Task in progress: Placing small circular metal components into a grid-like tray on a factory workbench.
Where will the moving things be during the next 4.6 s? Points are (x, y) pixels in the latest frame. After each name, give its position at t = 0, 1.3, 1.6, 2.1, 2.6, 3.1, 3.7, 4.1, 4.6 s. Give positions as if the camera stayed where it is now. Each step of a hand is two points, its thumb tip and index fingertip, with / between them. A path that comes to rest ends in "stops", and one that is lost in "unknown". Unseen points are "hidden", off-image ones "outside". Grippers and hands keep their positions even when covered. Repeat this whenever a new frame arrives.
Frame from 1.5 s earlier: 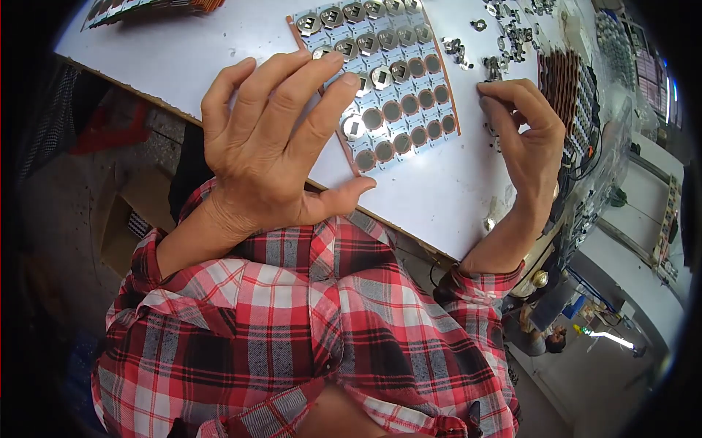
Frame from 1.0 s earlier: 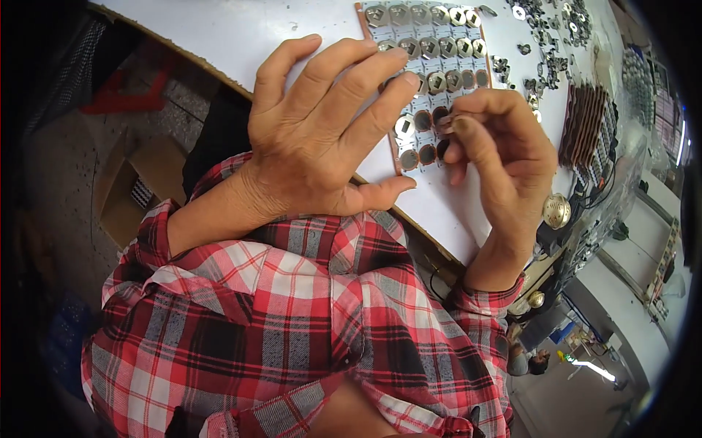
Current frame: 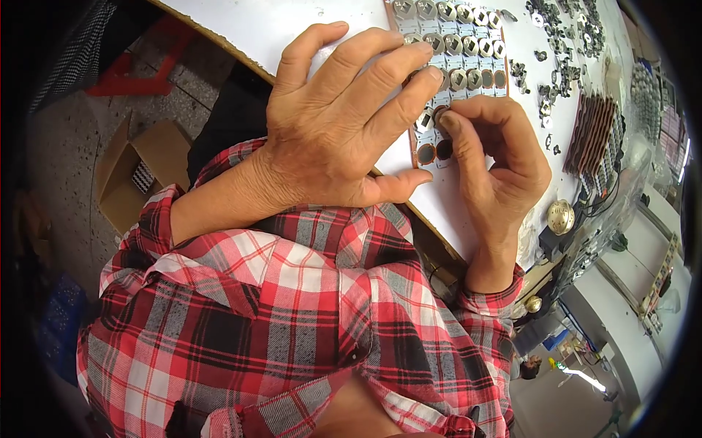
small round metal clip: hidden hidden hidden hidden hidden hidden (509, 119) (472, 113) (465, 119)
left hand: (426, 166)/(430, 78) (420, 165)/(434, 80) (421, 165)/(434, 79) (423, 165)/(433, 79) (417, 165)/(443, 84) (413, 163)/(431, 80) (416, 162)/(432, 80) (408, 166)/(446, 82) (408, 163)/(445, 84)
right hand: (452, 117)/(461, 110) (451, 118)/(458, 109) (453, 114)/(462, 107) (455, 117)/(463, 109) (453, 119)/(460, 111) (547, 148)/(550, 138) (512, 121)/(507, 100) (471, 113)/(475, 92) (467, 123)/(471, 104)

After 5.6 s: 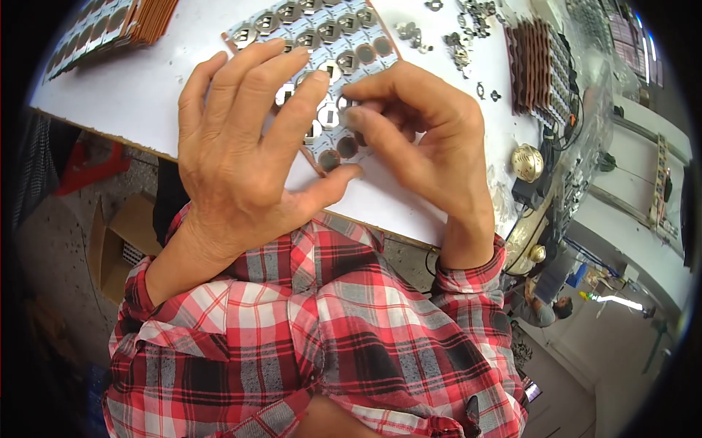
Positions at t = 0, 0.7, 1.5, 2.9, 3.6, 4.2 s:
small round metal clip: hidden hidden (454, 82) (386, 97) (378, 94) (369, 100)
left hand: (312, 161)/(320, 79) (318, 159)/(320, 83) (327, 163)/(322, 80) (340, 167)/(329, 81) (341, 168)/(322, 85) (329, 169)/(321, 88)
right hand: (365, 112)/(365, 97) (475, 92)/(470, 84) (458, 81)/(456, 58) (391, 92)/(399, 32) (385, 98)/(390, 41) (379, 105)/(373, 63)

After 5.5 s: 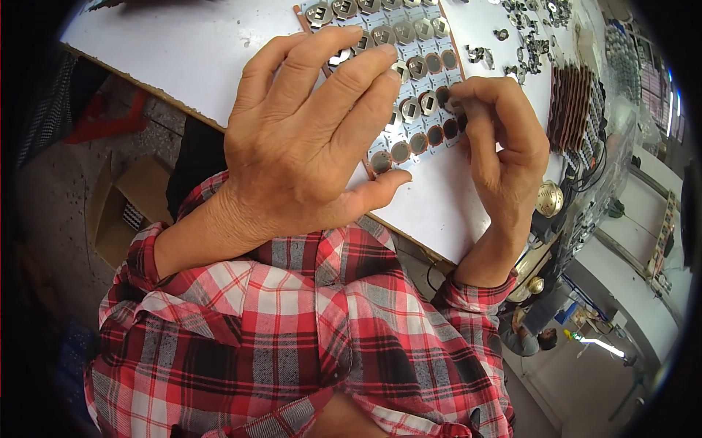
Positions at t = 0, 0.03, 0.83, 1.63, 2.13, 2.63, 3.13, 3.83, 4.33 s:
small round metal clip: (454, 104) (454, 104) (444, 100) (443, 72) (435, 69) stops
small round metal clip: hidden hidden hidden hidden hidden hidden (484, 60) (474, 75) (450, 77)
left hand: (373, 167)/(387, 82) (374, 167)/(389, 81) (377, 168)/(386, 82) (383, 175)/(401, 99) (376, 177)/(403, 105) (374, 174)/(398, 106) (375, 172)/(392, 105) (378, 172)/(400, 101) (377, 174)/(401, 106)
right hand: (468, 109)/(458, 90) (470, 109)/(459, 90) (458, 104)/(463, 84) (449, 78)/(450, 61) (448, 75)/(446, 65) (518, 75)/(517, 64) (490, 69)/(493, 60) (484, 75)/(474, 62) (462, 76)/(454, 65)

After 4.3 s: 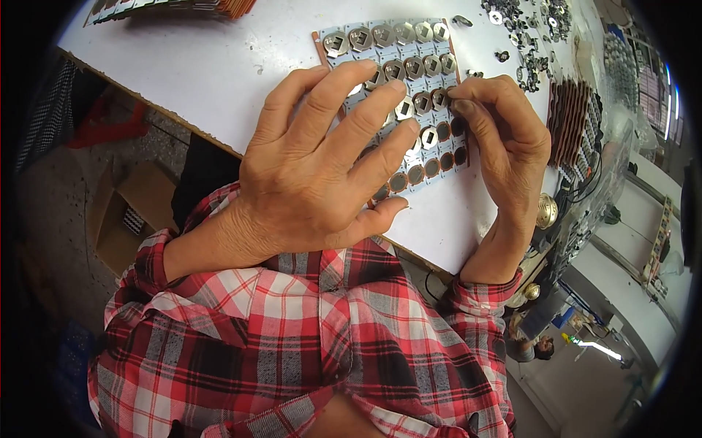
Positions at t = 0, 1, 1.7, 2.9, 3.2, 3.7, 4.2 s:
small round metal clip: hidden (481, 79) (461, 133) (443, 127) stops
right hand: (464, 98)/(457, 87) (492, 88)/(492, 79) (476, 129)/(470, 116) (448, 129)/(454, 118) (452, 134)/(455, 121) (466, 124)/(466, 107) (497, 100)/(491, 87)

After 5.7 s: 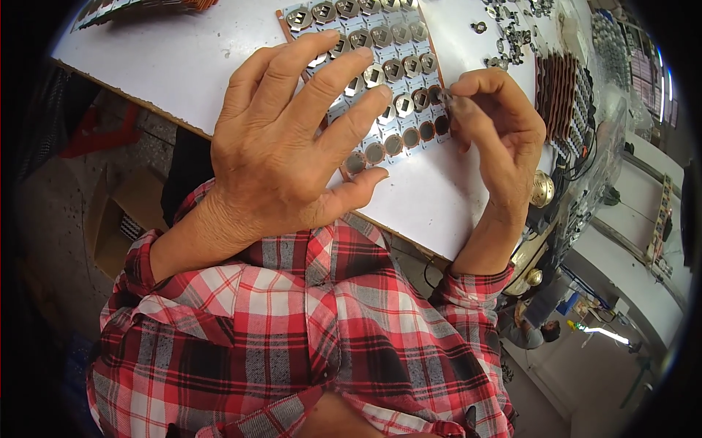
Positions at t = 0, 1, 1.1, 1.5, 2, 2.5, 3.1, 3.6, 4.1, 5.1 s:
light blue circuit board panel with round pads: hidden (368, 78) (367, 79) (361, 76) (373, 67) (371, 68) (371, 69) (371, 76) (377, 71) (361, 64)
small round metal clip: (446, 96) (437, 95) (437, 95) (435, 73) stops
small round metal clip: hidden hidden hidden hidden (440, 109) (371, 163) (366, 156) (357, 157) (364, 161) hidden
right hand: (455, 101)/(452, 88) (439, 101)/(439, 86) (439, 102)/(439, 86) (492, 56)/(489, 32) (454, 94)/(448, 70) (387, 152)/(387, 136) (390, 155)/(383, 139) (378, 156)/(365, 144) (389, 157)/(384, 149) (524, 112)/(520, 97)

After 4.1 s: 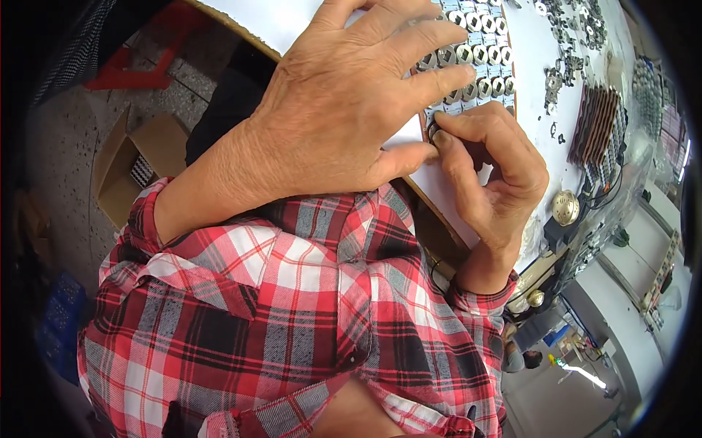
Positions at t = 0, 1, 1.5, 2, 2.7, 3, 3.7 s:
light blue circuit board panel with round pads: (455, 55) (442, 45) (442, 41) (441, 37) (452, 40) (450, 46) hidden
small round metal clip: hidden (527, 114) (511, 114) (523, 107) (512, 87) (455, 92) (451, 112)
left hand: (410, 110)/(436, 44) (413, 103)/(453, 62) unknown
right hand: (447, 138)/(447, 129) (566, 132)/(564, 117) (520, 120)/(523, 99) (532, 105)/(535, 99) (530, 93)/(523, 77) (470, 100)/(468, 80) (461, 114)/(466, 99)

